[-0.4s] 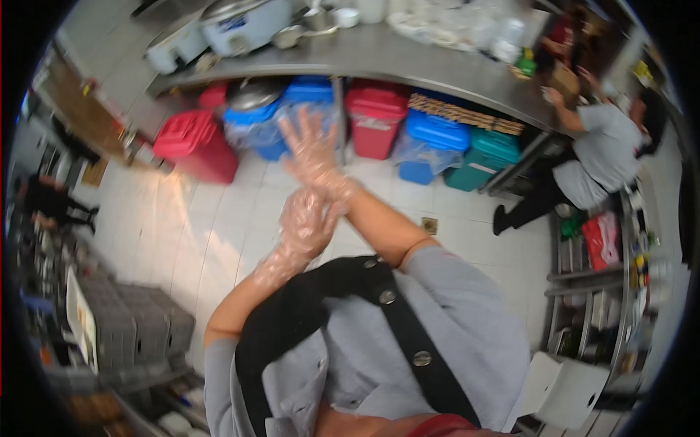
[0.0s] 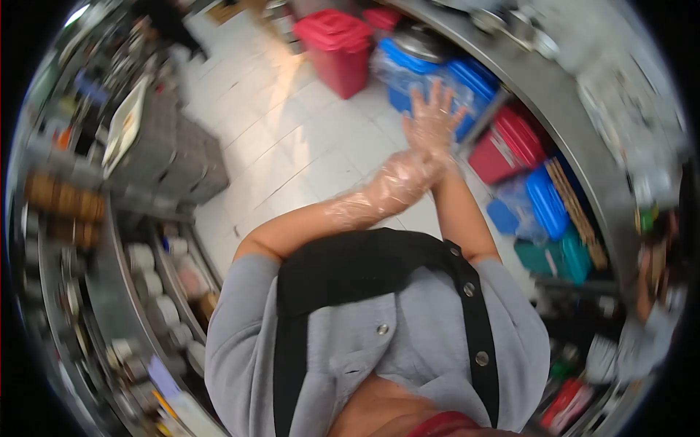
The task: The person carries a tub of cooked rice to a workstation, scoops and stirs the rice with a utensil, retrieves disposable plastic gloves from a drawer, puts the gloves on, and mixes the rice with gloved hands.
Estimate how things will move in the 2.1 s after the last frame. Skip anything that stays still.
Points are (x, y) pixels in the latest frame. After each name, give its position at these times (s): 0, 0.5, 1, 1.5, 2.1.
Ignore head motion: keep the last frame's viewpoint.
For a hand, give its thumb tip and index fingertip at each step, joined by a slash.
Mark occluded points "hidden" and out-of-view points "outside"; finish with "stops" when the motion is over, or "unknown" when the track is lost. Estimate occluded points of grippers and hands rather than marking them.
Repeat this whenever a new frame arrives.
left hand: (435, 179)/(438, 166) (343, 163)/(347, 159) (191, 159)/(191, 158) (155, 127)/(156, 124) (118, 137)/(113, 135)
right hand: (407, 121)/(415, 88) (289, 106)/(289, 88) (202, 123)/(206, 128) (180, 117)/(178, 118) (151, 100)/(148, 103)

